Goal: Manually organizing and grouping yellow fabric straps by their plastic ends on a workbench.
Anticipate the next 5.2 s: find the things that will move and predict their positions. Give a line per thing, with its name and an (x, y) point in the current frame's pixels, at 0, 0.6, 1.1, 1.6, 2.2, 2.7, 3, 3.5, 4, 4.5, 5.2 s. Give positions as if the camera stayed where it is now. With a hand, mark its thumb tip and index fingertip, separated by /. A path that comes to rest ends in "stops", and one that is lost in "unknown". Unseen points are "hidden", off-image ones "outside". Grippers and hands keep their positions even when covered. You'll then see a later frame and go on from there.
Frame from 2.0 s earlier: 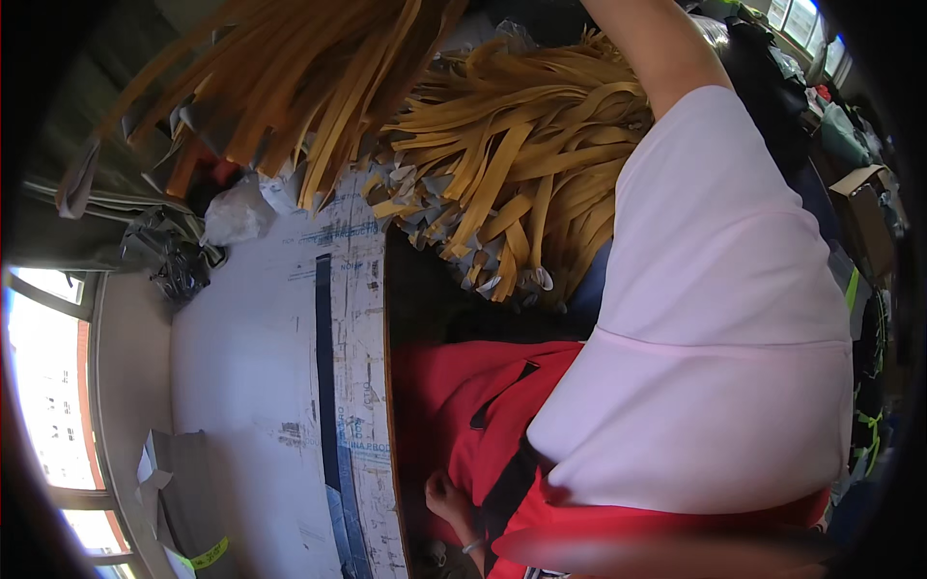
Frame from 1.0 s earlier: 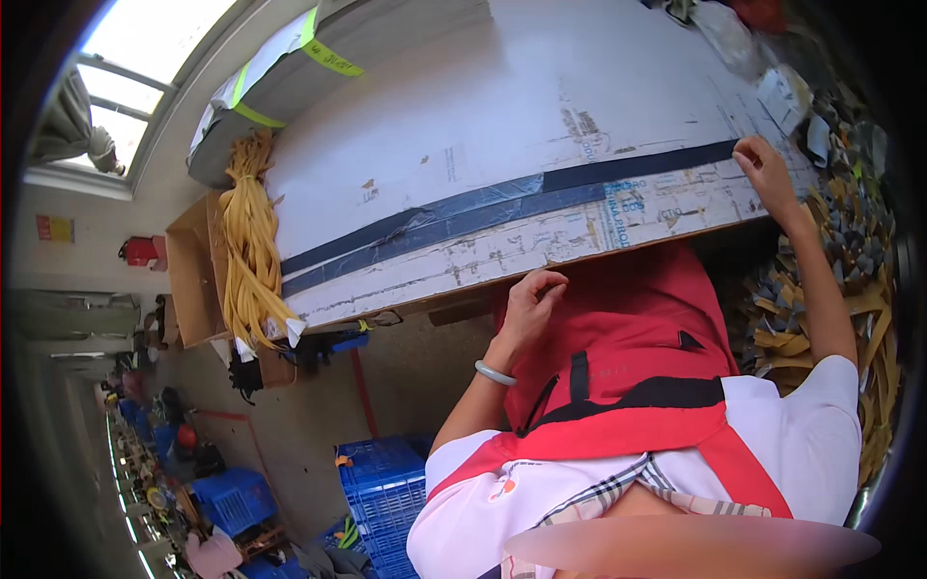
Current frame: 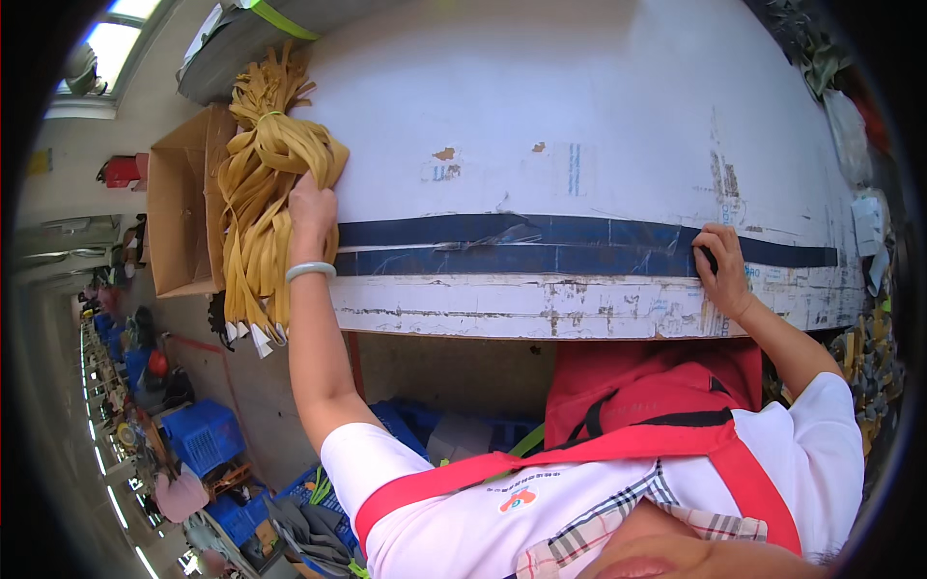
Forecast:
yellow strap bundle with white tips: (272, 195) (301, 251) (218, 401) (218, 496) outside (814, 369) hidden hidden (767, 268) (682, 198) (755, 207)
left hand: (321, 188)/(319, 169) (340, 158)/(300, 152) (141, 414)/(143, 408) (150, 554)/(121, 534) unknown
right hand: (702, 253)/(701, 243) (697, 246)/(697, 238) (700, 239)/(702, 232) (691, 236)/(689, 224) unknown

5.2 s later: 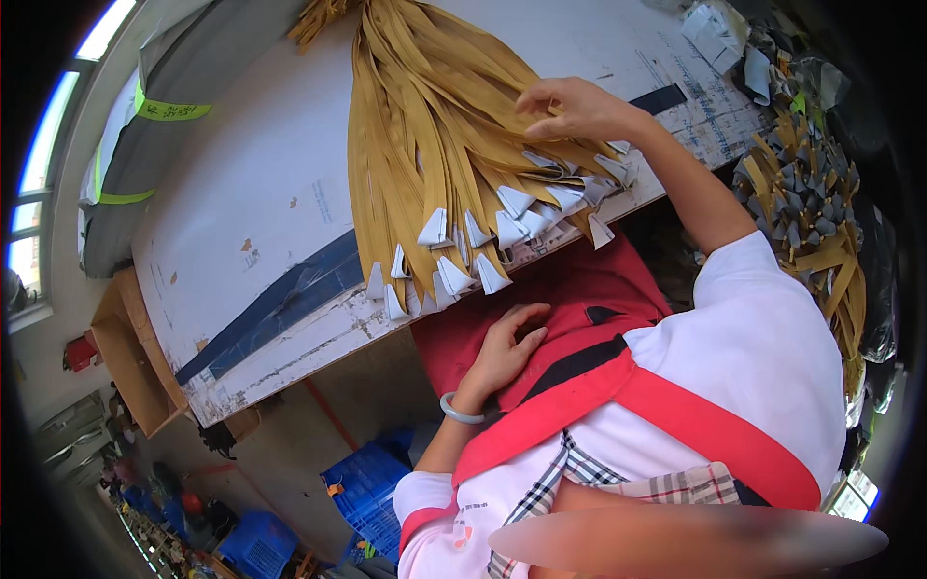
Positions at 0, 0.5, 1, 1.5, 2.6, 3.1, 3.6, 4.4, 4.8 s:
single yellow strap: hidden hidden (523, 210) (515, 203) (490, 179) (503, 190) (397, 184) stops
single yellow strap: hidden hidden hidden hidden hidden hidden hidden (536, 220) (500, 203)
left hand: (543, 331)/(547, 309) (534, 320)/(540, 306) (500, 246)/(490, 226) (482, 249)/(475, 240) (460, 216)/(463, 214) (465, 226)/(467, 230) (269, 270)/(254, 264) (507, 250)/(503, 237) (471, 240)/(465, 239)
right hand: (526, 121)/(523, 106) (530, 203)/(530, 185) (512, 233)/(509, 217) (514, 237)/(489, 219) (478, 196)/(485, 189) (486, 208)/(490, 207) (597, 159)/(601, 148) (529, 239)/(521, 237) (493, 231)/(498, 218)

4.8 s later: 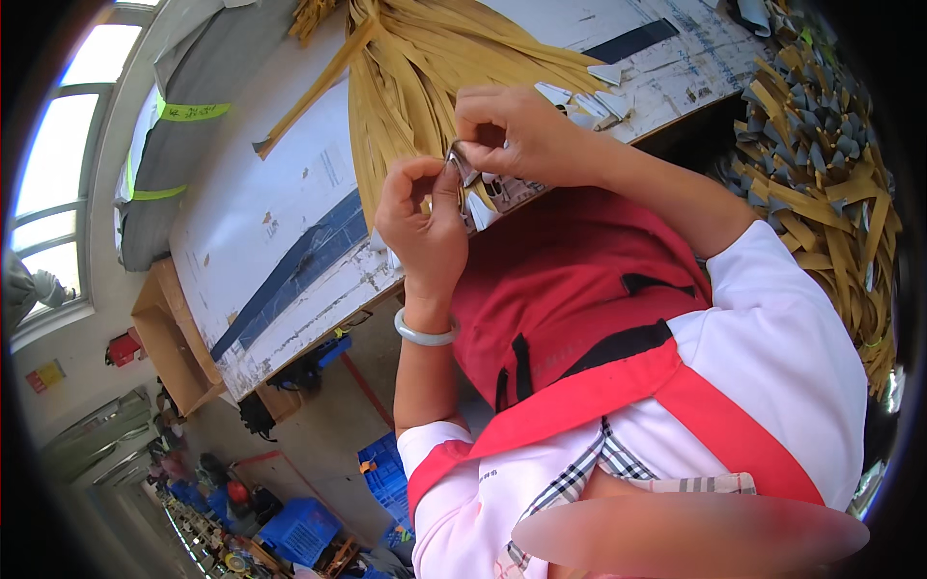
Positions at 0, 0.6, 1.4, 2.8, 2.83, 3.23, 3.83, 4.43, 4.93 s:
single yellow strap: (417, 94) (421, 104) (298, 109) (298, 109) (298, 109) (298, 109) hidden hidden hidden
single yellow strap: hidden hidden hidden (418, 76) (411, 79) (402, 83) (326, 61) stops
single yellow strap: hidden hidden hidden hidden hidden hidden (473, 47) (416, 46) (401, 63)
left hand: (448, 169)/(440, 168) (457, 185)/(457, 184) (486, 165)/(485, 155) (456, 150)/(441, 137) (445, 147)/(431, 132) (419, 147)/(414, 151) (403, 195)/(403, 189) (479, 119)/(471, 101) (434, 126)/(429, 126)
right hand: (465, 155)/(470, 143) (474, 168)/(481, 165) (533, 121)/(529, 116) (464, 111)/(463, 108) (461, 120)/(459, 117) (456, 113)/(463, 123) (561, 102)/(549, 92) (492, 104)/(493, 103) (444, 125)/(455, 115)

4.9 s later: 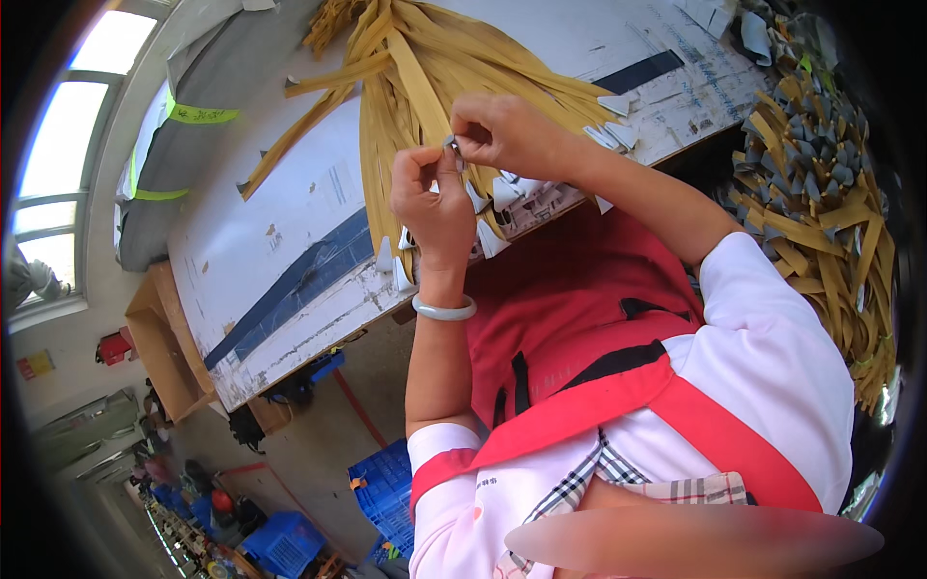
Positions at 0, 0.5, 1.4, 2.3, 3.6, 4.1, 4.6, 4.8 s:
single yellow strap: (416, 84) (424, 87) (367, 139) stops
single yellow strap: hidden hidden hidden (498, 62) (440, 130) (435, 130) (448, 105) (435, 121)
left hand: (448, 151)/(443, 151) (443, 157)/(442, 148) (381, 208)/(381, 201) (502, 172)/(500, 158) (439, 214)/(435, 211) (463, 217)/(454, 205) (456, 197)/(447, 188) (441, 202)/(440, 182)
right hand: (458, 151)/(469, 142) (463, 139)/(463, 140) (595, 152)/(595, 145) (584, 118)/(595, 118) (483, 223)/(471, 216) (469, 207)/(472, 198) (458, 178)/(463, 169) (467, 185)/(472, 177)

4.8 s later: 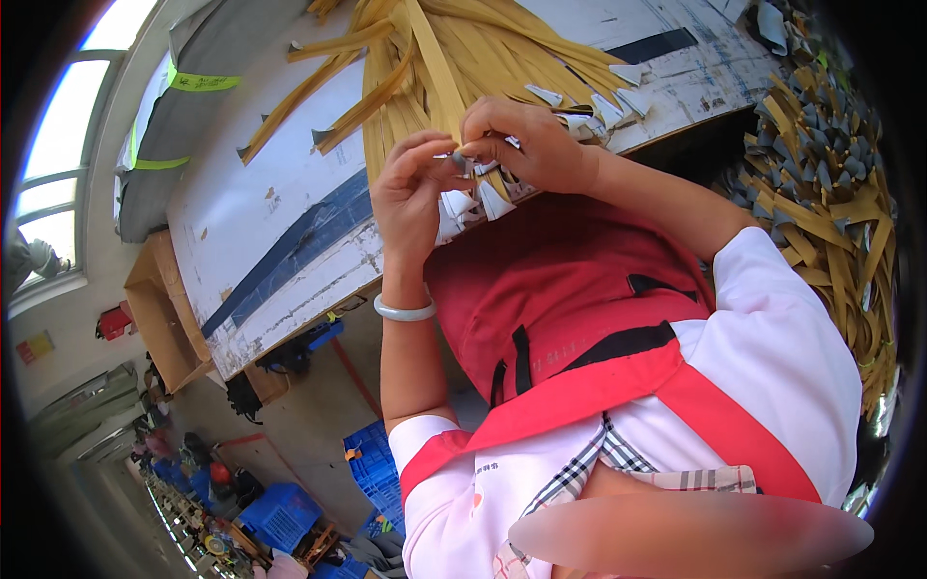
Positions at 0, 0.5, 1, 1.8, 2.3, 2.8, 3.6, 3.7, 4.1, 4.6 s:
single yellow strap: (439, 72) (385, 85) (389, 77) (345, 40) hidden hidden hidden hidden hidden hidden
single yellow strap: hidden hidden hidden (516, 33) (507, 23) (478, 34) (463, 46) (456, 57) (272, 57) hidden
left hand: (443, 159)/(443, 139) (327, 172)/(325, 171) (343, 130)/(336, 118) (513, 123)/(516, 115) (553, 119)/(557, 103) (492, 134)/(485, 128) (466, 135)/(464, 125) (472, 145)/(471, 142) (232, 193)/(221, 194) (449, 168)/(439, 160)
right hand: (470, 142)/(475, 134) (537, 50)/(548, 63) (609, 73)/(613, 69) (604, 69)/(613, 61) (601, 100)/(610, 94) (508, 134)/(497, 120) (495, 113)/(495, 117) (494, 133)/(500, 138) (511, 87)/(523, 98) (450, 151)/(443, 141)

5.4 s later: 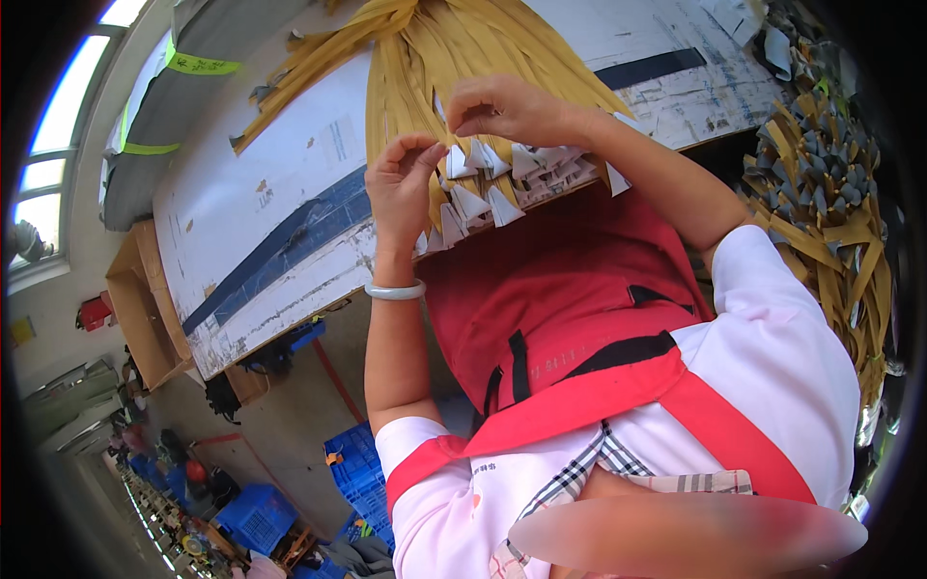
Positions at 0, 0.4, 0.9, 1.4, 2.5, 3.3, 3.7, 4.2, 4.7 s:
single yellow strap: (432, 61) (428, 71) (420, 64) (428, 62) (310, 67) hidden hidden hidden hidden
single yellow strap: hidden hidden hidden hidden hidden (428, 60) (421, 55) (424, 76) (329, 97)
left hand: (439, 149)/(437, 145) (459, 164)/(454, 154) (441, 141)/(435, 135) (435, 140)/(436, 121) (442, 174)/(463, 155) (447, 137)/(442, 126) (443, 121)/(443, 120) (435, 144)/(438, 145) (461, 206)/(467, 183)
right hand: (460, 140)/(460, 133) (470, 161)/(471, 152) (450, 155)/(459, 142) (464, 125)/(459, 120) (457, 131)/(469, 132) (457, 126)/(459, 126) (445, 107)/(455, 99) (445, 120)/(458, 130) (475, 161)/(485, 153)

